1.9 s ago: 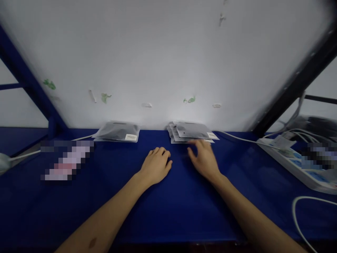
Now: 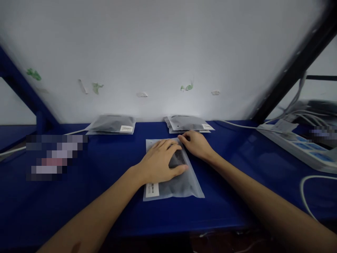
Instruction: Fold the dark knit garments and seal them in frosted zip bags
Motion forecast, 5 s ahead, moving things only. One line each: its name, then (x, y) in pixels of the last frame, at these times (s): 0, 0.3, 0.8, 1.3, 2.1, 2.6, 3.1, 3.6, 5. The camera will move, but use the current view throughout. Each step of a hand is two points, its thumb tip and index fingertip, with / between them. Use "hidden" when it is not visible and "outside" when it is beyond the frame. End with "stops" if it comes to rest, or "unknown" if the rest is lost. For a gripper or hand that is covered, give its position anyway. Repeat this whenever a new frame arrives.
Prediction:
frosted zip bag with label: (170, 169) (172, 171) (157, 157) (156, 159) (164, 163) (164, 165) (163, 163) (126, 163) (102, 168)
black knit garment: (171, 169) (173, 171) (158, 157) (156, 159) (165, 163) (167, 163) (192, 146) (182, 149) (172, 147)
left hand: (186, 167)/(183, 151) (187, 162)/(182, 149) (166, 146)/(161, 142) (166, 146)/(160, 138) (175, 152)/(170, 138) (176, 151)/(171, 139) (170, 154)/(168, 143) (154, 142)/(149, 143) (170, 155)/(169, 154)
right hand: (179, 136)/(180, 142) (179, 138)/(182, 144) (174, 150)/(179, 155) (177, 144)/(177, 148) (172, 142)/(173, 143) (171, 152)/(174, 154) (198, 136)/(201, 133) (172, 147)/(183, 154) (176, 145)/(178, 145)

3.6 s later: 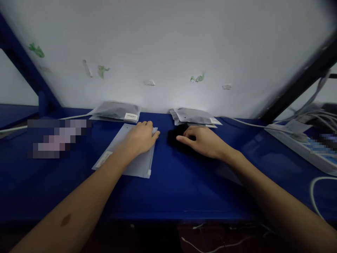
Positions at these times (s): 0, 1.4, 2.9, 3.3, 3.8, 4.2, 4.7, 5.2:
frosted zip bag with label: (129, 150) (102, 156) stops
black knit garment: (187, 140) (177, 138) (180, 138) (179, 140) (178, 139) (179, 137) (191, 143) (186, 159)
left hand: (158, 132)/(152, 133) (175, 146)/(173, 145) (155, 130)/(151, 131) (150, 131)/(149, 130) (147, 130)/(148, 128) (145, 125)/(147, 125) (138, 151)/(143, 146) (140, 182)/(142, 183)
right hand: (176, 138)/(187, 146) (180, 136)/(183, 137) (209, 132)/(210, 134) (212, 129)/(209, 124) (214, 131)/(211, 129) (218, 124)/(215, 122) (248, 144)/(240, 140) (244, 179)/(238, 178)

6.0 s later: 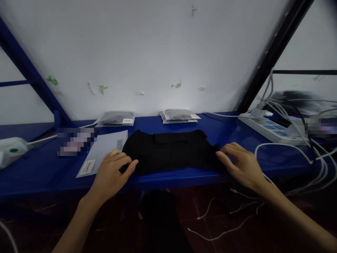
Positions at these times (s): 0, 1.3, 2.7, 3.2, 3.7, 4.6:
left hand: (136, 160)/(131, 170) (162, 131)/(159, 131) (158, 133)/(157, 130) (157, 133)/(157, 130) (150, 126)/(150, 124) (151, 124)/(151, 122)
right hand: (217, 153)/(223, 161) (191, 124)/(190, 125) (190, 128)/(190, 128) (191, 125)/(190, 128) (195, 123)/(196, 125) (196, 118)/(193, 118)

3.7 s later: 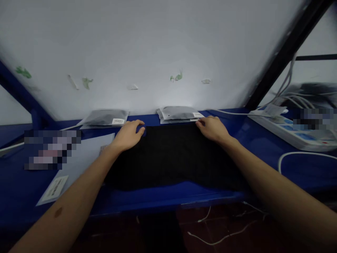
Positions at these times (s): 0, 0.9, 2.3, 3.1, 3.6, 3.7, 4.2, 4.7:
black knit garment: (173, 155) (174, 151) (173, 149) (173, 150) (172, 151) (168, 152) (171, 145) (163, 141)
left hand: (143, 128)/(144, 124) (144, 125)/(144, 123) (150, 132)/(150, 133) (150, 134)/(150, 131) (138, 156)/(137, 157) (131, 175)/(131, 172) (117, 144)/(118, 146) (128, 137)/(128, 138)
right hand: (197, 122)/(197, 125) (198, 117)/(195, 117) (196, 126)/(195, 123) (197, 130)/(197, 131) (208, 143)/(207, 143) (216, 163)/(212, 159) (224, 136)/(218, 135) (199, 129)/(197, 130)

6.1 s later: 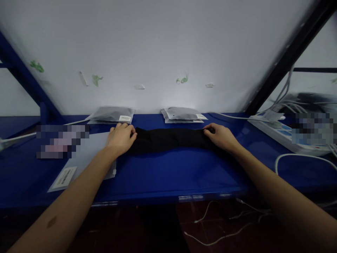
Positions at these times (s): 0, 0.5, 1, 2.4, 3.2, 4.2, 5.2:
frosted zip bag with label: (86, 157) (86, 157) (86, 157) (86, 157) (91, 157) (147, 132) (146, 133)
black knit garment: (170, 140) (170, 140) (171, 140) (180, 145) (188, 144) (193, 153) (171, 149)
left hand: (136, 133)/(134, 135) (135, 131)/(135, 132) (189, 157)/(183, 155) (207, 178)/(193, 179) (123, 148)/(116, 146) (153, 139)/(154, 139) (156, 138)/(157, 142)
right hand: (206, 131)/(203, 130) (205, 131)/(203, 130) (205, 129)/(203, 128) (173, 136)/(166, 131) (184, 129)/(182, 129) (188, 138)/(182, 134) (168, 136)/(165, 136)

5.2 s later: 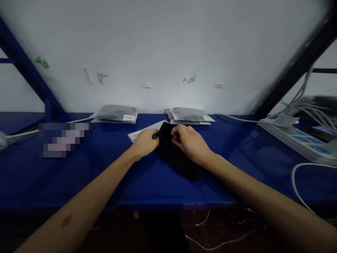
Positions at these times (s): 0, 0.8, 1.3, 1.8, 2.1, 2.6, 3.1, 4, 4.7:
frosted zip bag with label: (151, 134) (156, 126) (155, 130) (154, 131) (152, 132) (151, 131) (161, 135) (160, 137) (166, 135)
black knit garment: (176, 151) (170, 148) (165, 153) (159, 144) (161, 144) (152, 141) (159, 140) (161, 138) (166, 135)
left hand: (160, 139)/(162, 143) (158, 139)/(160, 138) (148, 147)/(150, 150) (146, 149)/(147, 150) (148, 148)/(150, 149) (138, 140)/(145, 139) (151, 150)/(147, 136) (143, 155)/(154, 142) (151, 150)/(153, 153)
right hand: (174, 138)/(170, 137) (165, 145)/(158, 138) (158, 150)/(152, 146) (159, 137)/(156, 142) (160, 161)/(153, 152) (150, 141)/(150, 146) (172, 147)/(169, 133) (185, 137)/(177, 132) (154, 153)/(156, 151)

